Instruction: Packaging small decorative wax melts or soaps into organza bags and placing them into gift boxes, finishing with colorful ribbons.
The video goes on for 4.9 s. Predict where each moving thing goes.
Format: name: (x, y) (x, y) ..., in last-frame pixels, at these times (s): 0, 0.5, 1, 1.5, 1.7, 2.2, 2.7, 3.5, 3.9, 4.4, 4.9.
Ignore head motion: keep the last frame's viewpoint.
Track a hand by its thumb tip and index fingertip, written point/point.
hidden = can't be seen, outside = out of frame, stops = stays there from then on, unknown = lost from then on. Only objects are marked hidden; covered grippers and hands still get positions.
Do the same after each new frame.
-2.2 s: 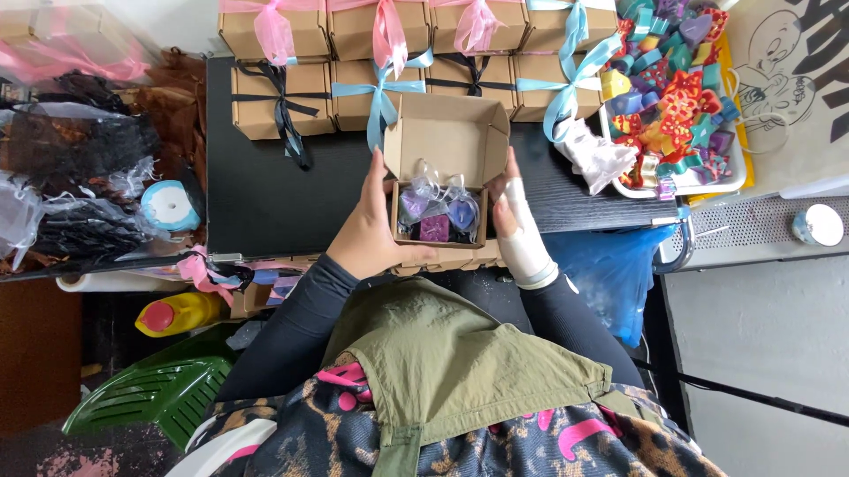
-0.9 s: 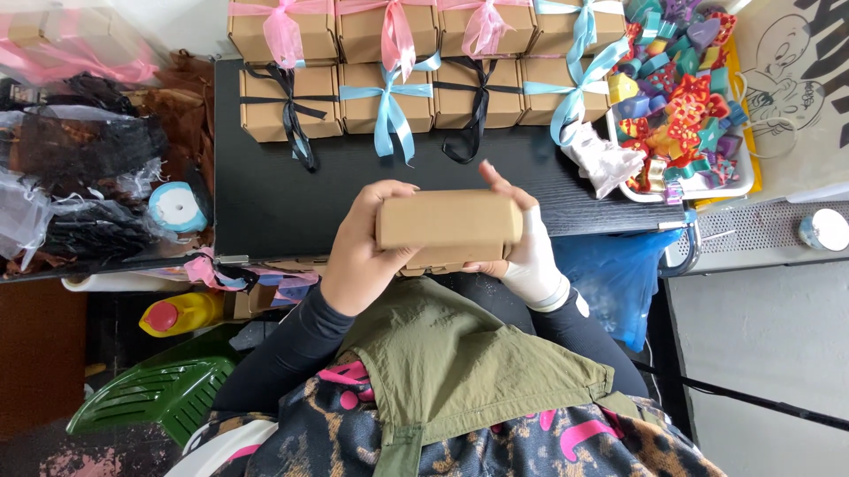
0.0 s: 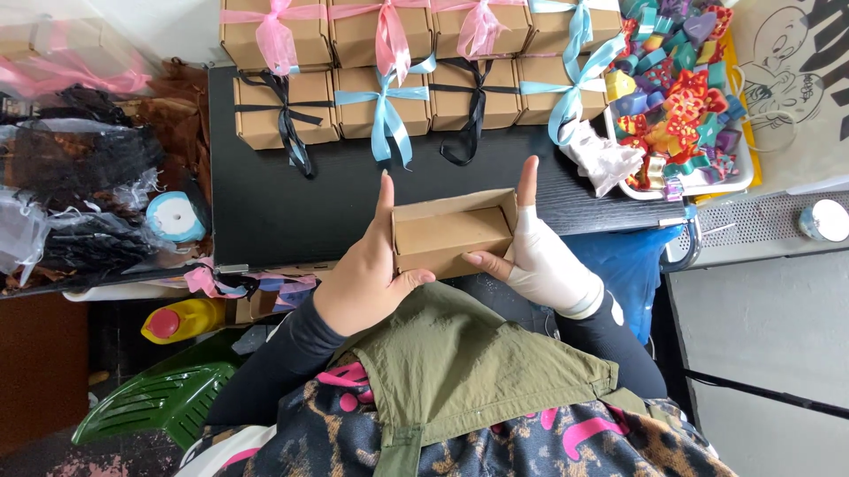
small brown cardboard gift box: (454, 235) (448, 247) (430, 232) (412, 204) (409, 195) stops
sheer pink ribbon: hidden hidden hidden hidden (185, 291) (185, 288) (183, 288) (176, 296) (185, 315) (377, 273) (453, 252)
left hand: (432, 274)/(384, 179) (427, 276)/(393, 185) (400, 251)/(412, 242) (309, 251)/(307, 249) (203, 285)/(183, 286) (200, 286)/(180, 295) (202, 284)/(178, 285) (172, 315)/(160, 322) (268, 374)/(264, 362) (304, 276)/(300, 259) (246, 292)/(260, 252)
right hand: (470, 260)/(541, 159) (472, 267)/(514, 158) (460, 245)/(449, 223) (422, 259)/(414, 212) (417, 246)/(417, 201) (418, 242)/(414, 205) (417, 242)/(413, 204) (420, 242)/(415, 206) (396, 284)/(377, 231) (457, 282)/(421, 246) (656, 219)/(653, 187)

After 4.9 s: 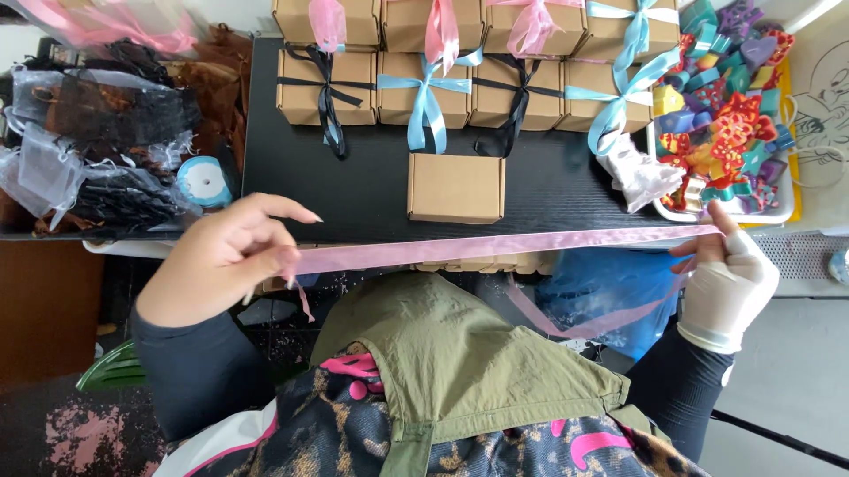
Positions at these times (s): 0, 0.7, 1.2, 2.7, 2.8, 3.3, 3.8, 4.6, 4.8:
small brown cardboard gift box: (456, 188) (453, 189) (436, 204) (437, 205) (435, 205) (436, 193) (443, 210) stops
sheer pink ribbon: (497, 244) (428, 278) hidden (518, 197) (516, 199) (463, 236) (511, 194) (531, 205) (533, 205)
left hand: (292, 259)/(308, 221) (378, 280)/(398, 278) (423, 212)/(417, 200) (431, 200)/(395, 149) (429, 205)/(382, 144) (496, 265)/(505, 180) (463, 271)/(469, 169) (446, 272)/(477, 202) (446, 265)/(472, 195)
right hand: (705, 234)/(706, 202) (475, 234)/(483, 152) (440, 267)/(490, 194) (557, 170)/(564, 197) (555, 181)/(566, 205) (474, 235)/(480, 172) (550, 156)/(531, 158) (612, 181)/(600, 164) (621, 212)/(632, 158)

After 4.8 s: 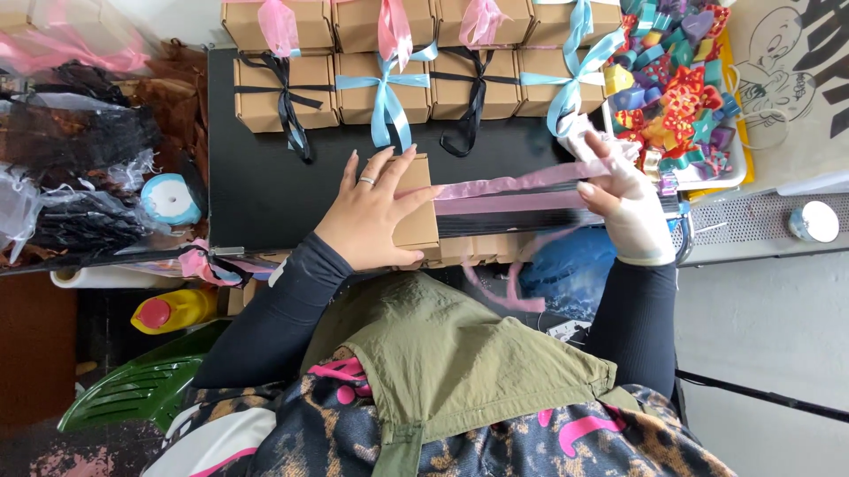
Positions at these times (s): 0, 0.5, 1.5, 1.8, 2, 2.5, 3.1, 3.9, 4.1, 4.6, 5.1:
small brown cardboard gift box: (406, 205) (412, 201) (407, 199) (424, 203) (434, 214) (445, 212) (450, 212) stops
sheer pink ribbon: (497, 192) (463, 201) (432, 220) (426, 219) (428, 218) (443, 214) (446, 203) (441, 211) (442, 208) (441, 213) (438, 216)
left hand: (417, 259)/(435, 188) (438, 253)/(442, 181) (431, 187)/(403, 138) (428, 195)/(392, 140) (418, 215)/(395, 154) (412, 223)/(431, 179) (422, 224)/(439, 180) (430, 222)/(431, 181) (425, 216)/(430, 178) (417, 216)/(424, 176) (418, 214)/(424, 178)
right hand: (581, 191)/(587, 138) (515, 234)/(504, 171) (429, 182)/(431, 152) (440, 180)/(440, 162) (455, 189)/(471, 186) (473, 214)/(499, 210) (523, 188)/(535, 157) (458, 205)/(450, 190) (474, 215)/(458, 198) (465, 205)/(486, 213) (463, 229)/(474, 229)

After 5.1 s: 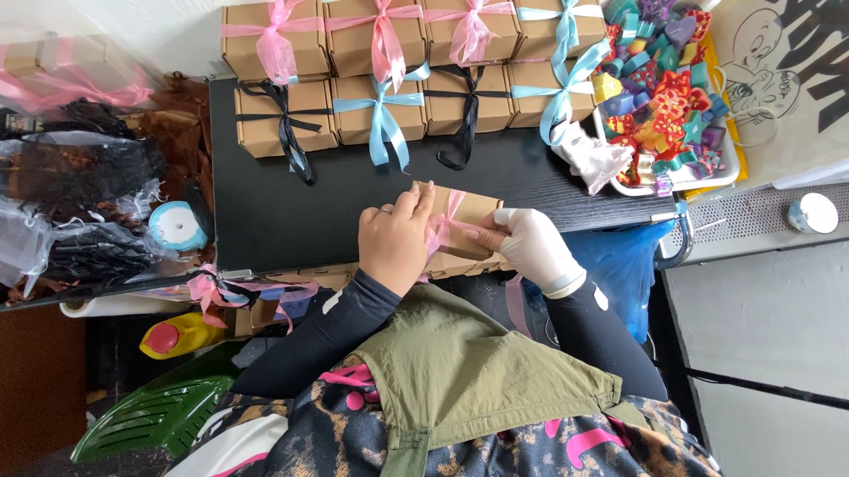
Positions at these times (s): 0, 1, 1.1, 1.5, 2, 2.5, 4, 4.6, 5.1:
small brown cardboard gift box: (458, 221) (465, 235) (472, 237) (495, 240) (532, 183) (471, 224) (439, 208) stops
sheer pink ribbon: (446, 220) (460, 238) (471, 238) (483, 236) (506, 186) (472, 232) (440, 206) stops
left hand: (427, 219)/(431, 184) (416, 231)/(435, 183) (414, 220)/(424, 185) (390, 263)/(408, 267) (460, 263)/(472, 273) (394, 212)/(416, 193) (427, 227)/(417, 219) (377, 157)/(378, 132) (423, 211)/(416, 201)
right hand: (471, 232)/(481, 232) (499, 240)/(494, 256) (510, 239)/(515, 259) (542, 229)/(528, 246) (530, 210)/(491, 205) (517, 227)/(501, 229) (474, 186)/(491, 202) (478, 186)/(490, 200) (482, 192)/(490, 205)

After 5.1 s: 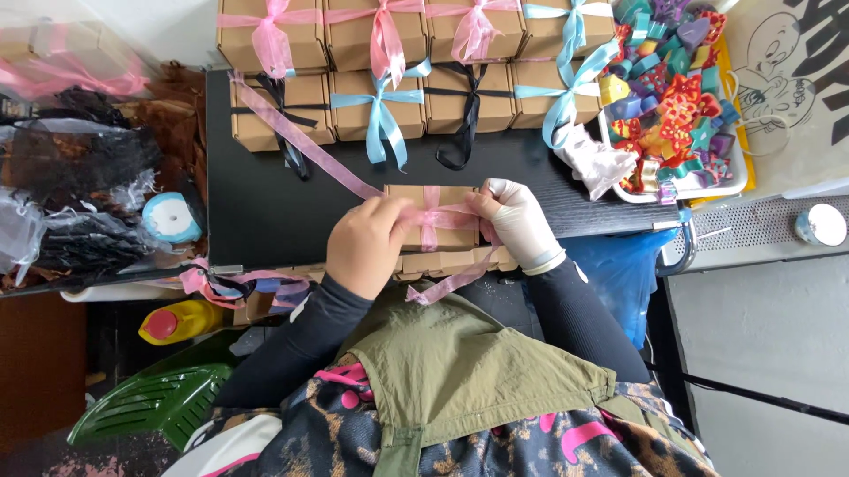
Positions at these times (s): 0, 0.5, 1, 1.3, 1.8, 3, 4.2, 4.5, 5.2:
sheer pink ribbon: (430, 216) (431, 208) (435, 205) (437, 206) (438, 195) (448, 209) (442, 216) (440, 215) (443, 205)
left hand: (412, 216)/(405, 205) (420, 196)/(412, 190) (430, 212)/(423, 203) (443, 213)/(426, 205) (440, 203)/(427, 207) (456, 243)/(440, 192) (394, 216)/(375, 225) (399, 245)/(386, 250) (439, 206)/(465, 185)
right hand: (474, 196)/(481, 210) (472, 191)/(489, 209) (490, 180)/(494, 196) (453, 167)/(465, 181) (449, 225)/(463, 217) (502, 226)/(499, 219) (482, 220)/(465, 211) (479, 231)/(449, 215) (481, 225)/(451, 212)

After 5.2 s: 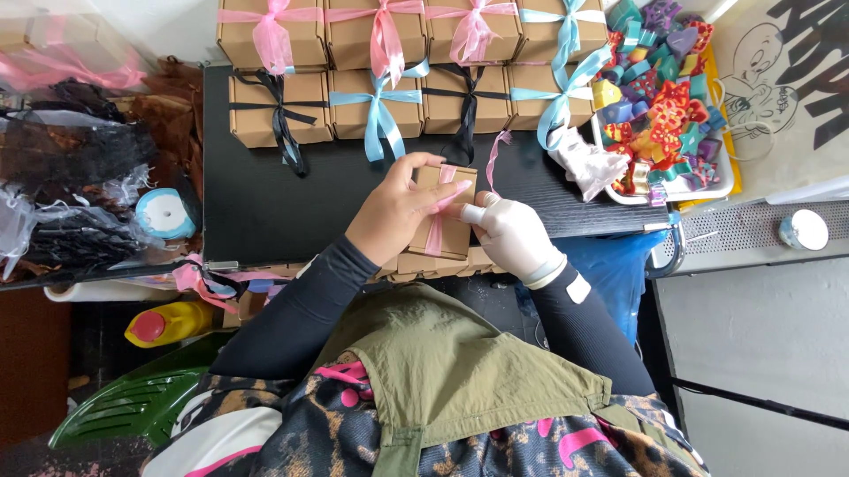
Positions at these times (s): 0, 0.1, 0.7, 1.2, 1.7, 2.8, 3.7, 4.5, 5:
sheer pink ribbon: (442, 203) (442, 202) (440, 210) (451, 222) (434, 209) (448, 230) (441, 213) (431, 217) (432, 205)
left hand: (438, 203)/(464, 182) (435, 204)/(466, 182) (437, 220)/(421, 211) (439, 223)/(433, 214) (431, 205)/(436, 164) (446, 231)/(451, 226) (422, 208)/(403, 196) (402, 215)/(397, 209) (389, 209)/(370, 211)
right hand: (479, 224)/(449, 210) (482, 225)/(451, 208) (470, 203)/(466, 192) (497, 193)/(508, 214) (422, 249)/(437, 247) (455, 230)/(467, 227) (484, 204)/(486, 212) (468, 218)/(473, 180) (489, 193)/(491, 206)

